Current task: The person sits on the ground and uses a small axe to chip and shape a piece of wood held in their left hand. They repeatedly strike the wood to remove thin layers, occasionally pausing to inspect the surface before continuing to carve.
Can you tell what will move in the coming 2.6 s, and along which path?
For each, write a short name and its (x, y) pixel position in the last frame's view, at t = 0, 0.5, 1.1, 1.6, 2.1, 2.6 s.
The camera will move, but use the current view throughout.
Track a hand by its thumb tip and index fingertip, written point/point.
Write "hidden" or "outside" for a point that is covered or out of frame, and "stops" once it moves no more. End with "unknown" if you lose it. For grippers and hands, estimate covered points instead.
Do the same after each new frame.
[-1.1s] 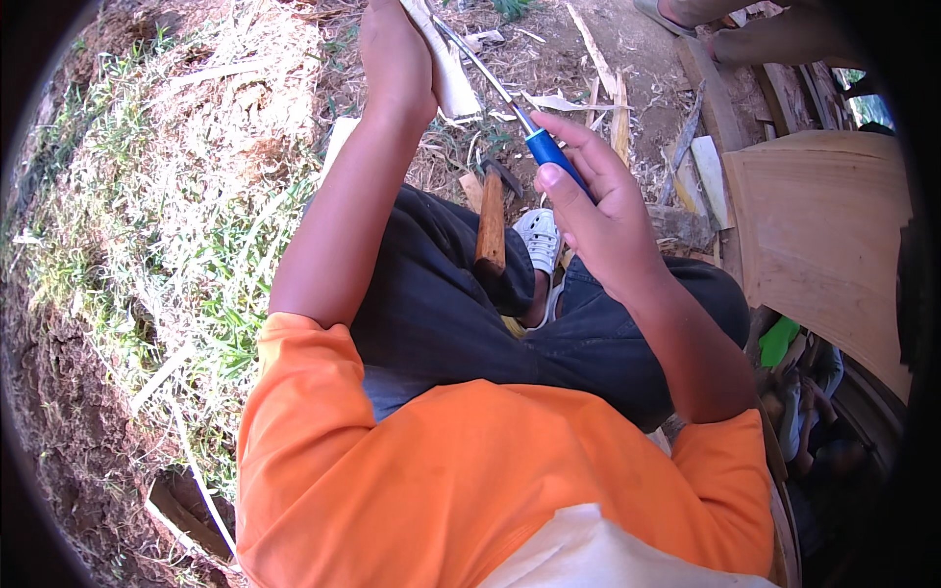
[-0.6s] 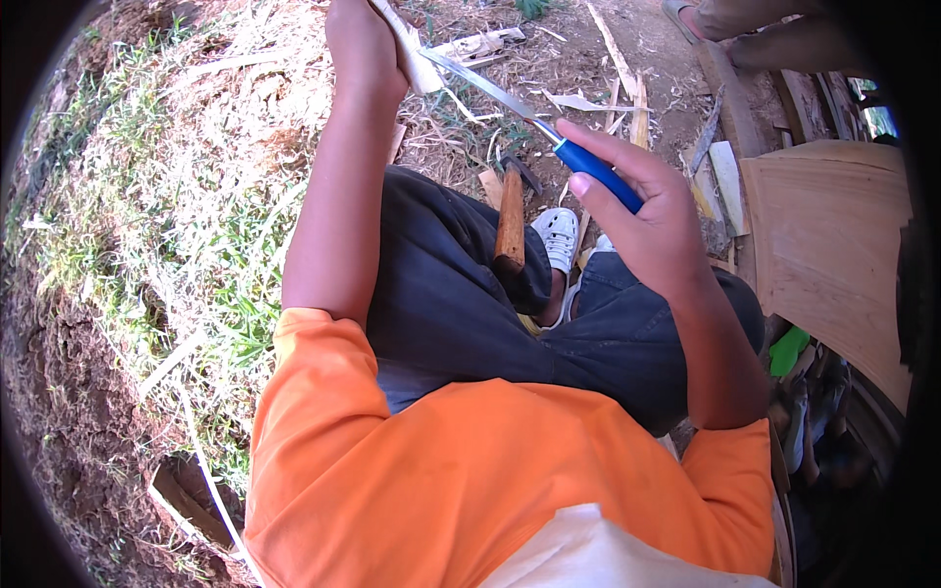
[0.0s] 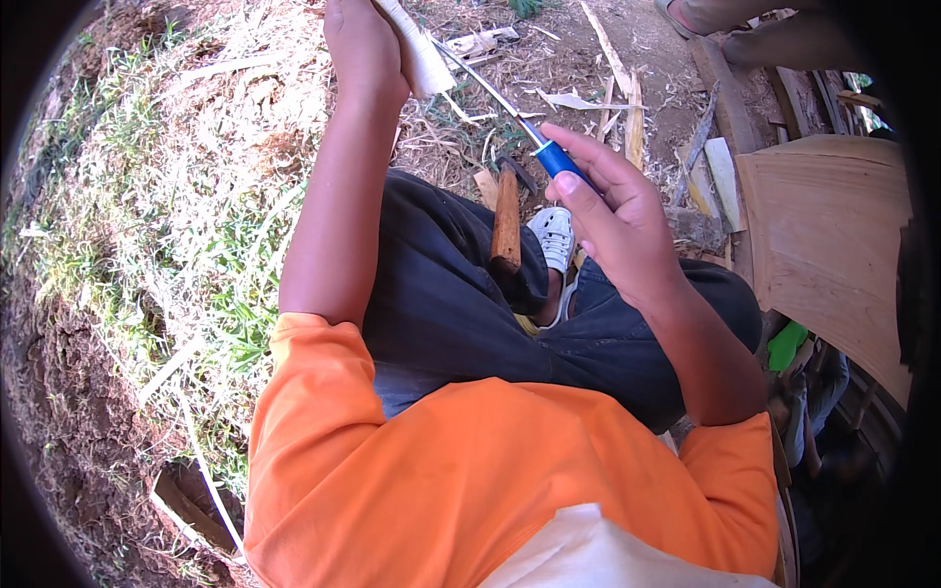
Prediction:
pale flat piece of wood: (418, 51) (401, 49) (397, 53) (419, 51) (394, 51) (405, 53)
right hand: (569, 174)/(552, 130) (573, 172)/(556, 131) (570, 168)/(552, 125) (564, 153)/(553, 113) (577, 166)/(562, 123) (571, 169)/(555, 127)

